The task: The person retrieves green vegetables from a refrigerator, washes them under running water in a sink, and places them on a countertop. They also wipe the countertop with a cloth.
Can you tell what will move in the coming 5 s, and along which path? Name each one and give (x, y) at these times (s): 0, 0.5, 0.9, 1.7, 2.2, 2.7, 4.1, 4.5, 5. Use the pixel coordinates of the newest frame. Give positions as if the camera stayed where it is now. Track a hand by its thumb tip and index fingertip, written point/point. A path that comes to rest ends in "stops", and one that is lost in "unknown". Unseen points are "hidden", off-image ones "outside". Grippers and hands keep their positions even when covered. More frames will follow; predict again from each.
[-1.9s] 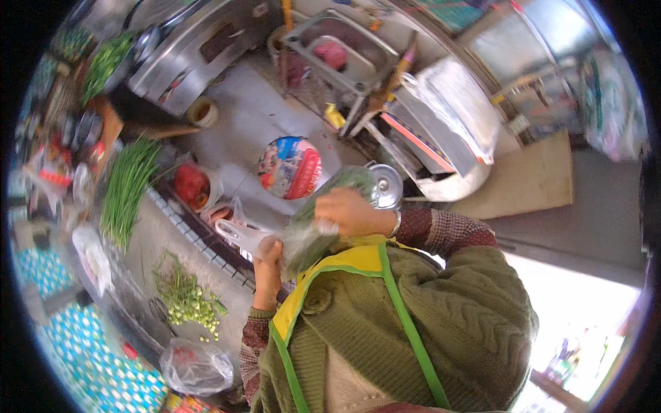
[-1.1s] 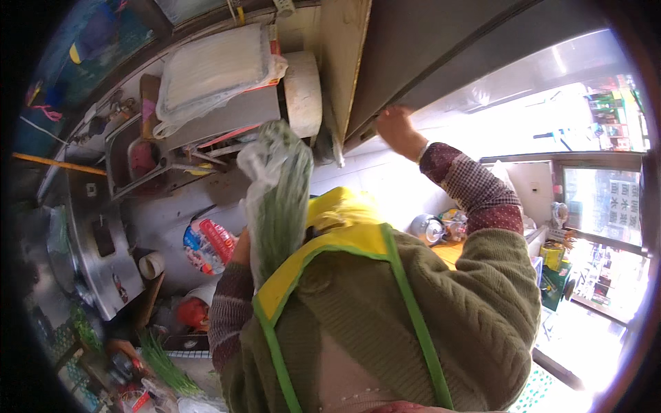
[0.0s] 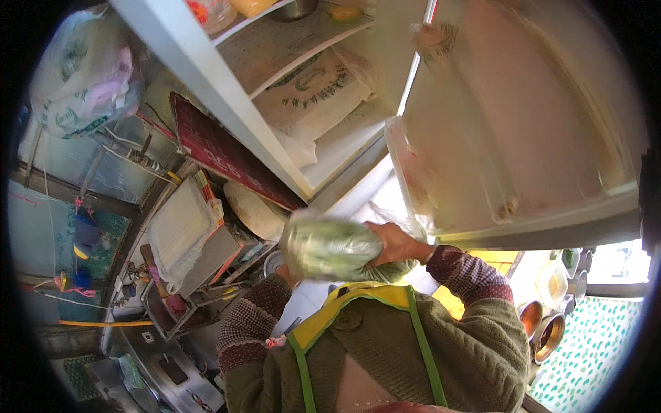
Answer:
clear bag of long green vegetables: (336, 248) (335, 85) (308, 94) (296, 52) stops
refrigerator door: (516, 129) (516, 129) (516, 129) (514, 71) (473, 101) stops
blue cloth: hidden hidden hidden hidden hidden hidden (83, 275) (79, 284) (128, 322)
left hand: (303, 222)/(341, 237) (294, 215)/(333, 211) (296, 249)/(320, 236) (290, 268)/(308, 258) (327, 253)/(338, 262) (252, 344)/(261, 307) (243, 407)/(245, 402) (237, 405)/(239, 400) (228, 389)/(232, 382)
right hand: (368, 266)/(354, 229) (340, 76)/(320, 81) (306, 82)/(292, 83) (460, 139)/(467, 132) (376, 179)/(370, 164) (288, 281)/(267, 276) (85, 279)/(86, 268) (76, 279)/(77, 279) (117, 307)/(116, 308)

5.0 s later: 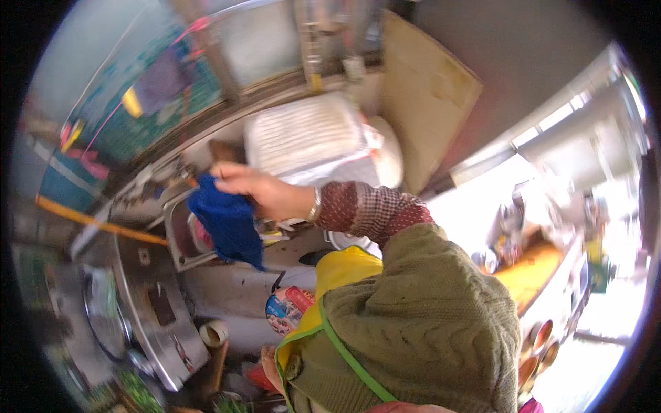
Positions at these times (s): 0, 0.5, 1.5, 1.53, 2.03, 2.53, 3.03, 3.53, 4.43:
blue cloth: (227, 220) (488, 207) (491, 136) (489, 136) (473, 136) (491, 145) (485, 134) (487, 137) (459, 168)
left hand: (263, 351)/(266, 343) (298, 294)/(300, 285) (424, 248)/(421, 245) (425, 247)/(422, 244) (438, 233)/(432, 233) (429, 238)/(423, 239) (427, 234)/(422, 234) (430, 241)/(424, 241) (437, 240)/(433, 239)
right hand: (219, 186)/(210, 188) (498, 196)/(493, 188) (479, 136)/(478, 131) (476, 136)/(476, 131) (464, 145)/(461, 139) (495, 142)/(495, 138) (481, 137)/(482, 133) (480, 141)/(482, 133) (456, 177)/(454, 167)

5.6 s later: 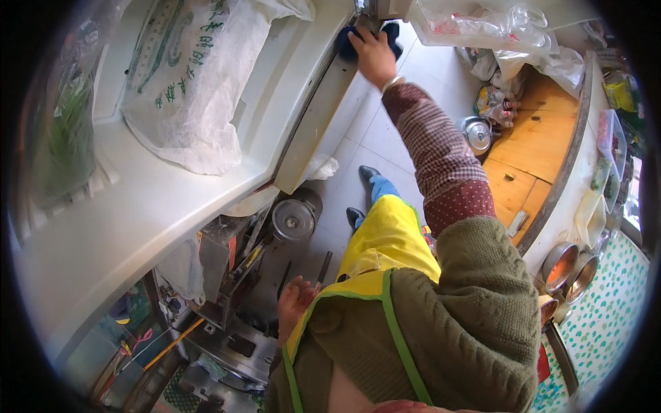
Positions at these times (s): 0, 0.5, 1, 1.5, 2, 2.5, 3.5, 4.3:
refrigerator door: (491, 15) (491, 15) (491, 15) hidden hidden hidden hidden (159, 401)
blue cloth: (367, 41) (300, 188) (290, 252) (300, 271) (155, 105) hidden hidden (275, 329)
left hand: (291, 287)/(298, 280) (285, 288)/(291, 280) (289, 244)/(290, 229) (298, 263)/(297, 241) unknown
right hand: (364, 52)/(352, 34) (302, 169)/(283, 158) (310, 225)/(290, 205) (460, 54)/(468, 37) (618, 198)/(635, 212) unknown

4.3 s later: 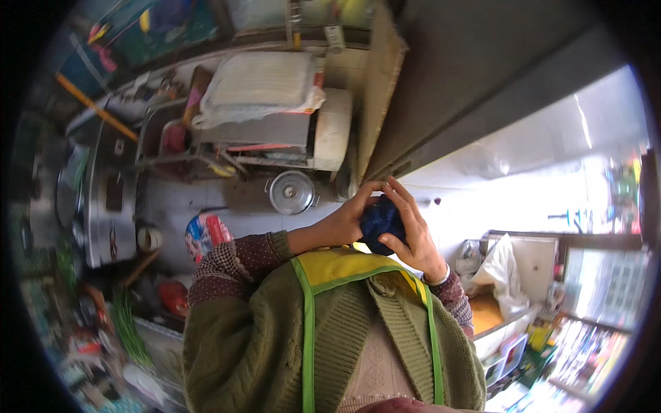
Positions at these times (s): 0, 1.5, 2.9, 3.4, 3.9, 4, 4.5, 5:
blue cloth: (380, 224) (236, 129) stops
pink cloth: (174, 137) (174, 137) (174, 137) (174, 137) (174, 142) (163, 135) (99, 61) (126, 43)
left hand: (379, 236)/(390, 191) (231, 335)/(223, 337) (211, 363)/(210, 358) (143, 306)/(147, 303) (114, 277)/(119, 274) (110, 269)/(114, 265) (99, 206)/(102, 200) (101, 207)/(105, 203)
right hand: (377, 239)/(391, 188) (225, 157)/(212, 150) (200, 240)/(198, 238) (166, 158)/(169, 155) (171, 139)/(176, 139) (161, 122)/(165, 121) (89, 24)/(96, 11) (126, 23)/(125, 17)

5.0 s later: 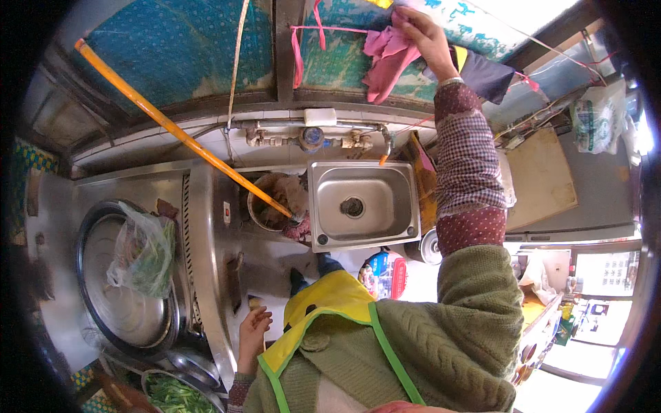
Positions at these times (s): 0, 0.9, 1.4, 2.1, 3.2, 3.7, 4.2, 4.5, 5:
pink cloth: (389, 58) (388, 68) (387, 74) stops
steel wool scourer: (352, 208) (352, 208) (351, 207) hidden (372, 120) stops
clear plastic bag with red print: (143, 253) (143, 253) (143, 253) (143, 253) (159, 254) (175, 251) (182, 249) (197, 258) (211, 250)
bunch of green chives: (154, 260) (154, 260) (154, 260) (154, 260) (154, 260) (168, 268) (185, 269) (188, 269) (197, 255)
left hand: (267, 318)/(265, 309) (289, 298)/(288, 289) (293, 306)/(293, 299) (308, 287)/(303, 280) (165, 295)/(135, 287) (182, 257)/(169, 244) (195, 260)/(187, 250) (203, 264)/(196, 256) (212, 262)/(219, 258)
right hand: (405, 24)/(401, 9) (399, 142)/(394, 137) (352, 212)/(347, 203) (388, 121)/(384, 107) (180, 247)/(165, 244) (192, 227)/(183, 223) (180, 244)/(171, 238) (180, 247)/(171, 249) (210, 222)/(207, 197)

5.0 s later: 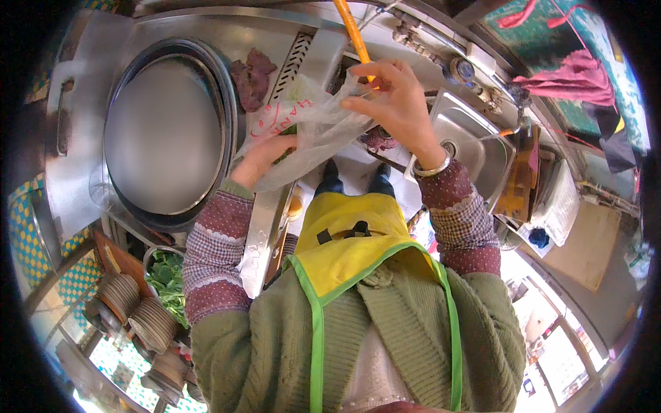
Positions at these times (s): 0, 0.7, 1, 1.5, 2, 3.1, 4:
clear plastic bag with red print: (305, 129) (363, 150) (362, 133) (416, 112) (380, 104) hidden hidden
bunch of green chives: (289, 129) (313, 135) (283, 86) (290, 111) (325, 203) (460, 148) (453, 153)
left hand: (303, 143)/(311, 141) (326, 145)/(327, 149) (261, 63)/(269, 71) (287, 98)/(292, 105) (332, 207)/(333, 206) (450, 144)/(447, 133) (460, 135)/(458, 137)
right hand: (350, 102)/(359, 70) (418, 128)/(424, 127) (420, 145)/(425, 146) (449, 89)/(454, 87) (368, 97)/(375, 95) (473, 137)/(466, 136) (465, 145)/(456, 142)

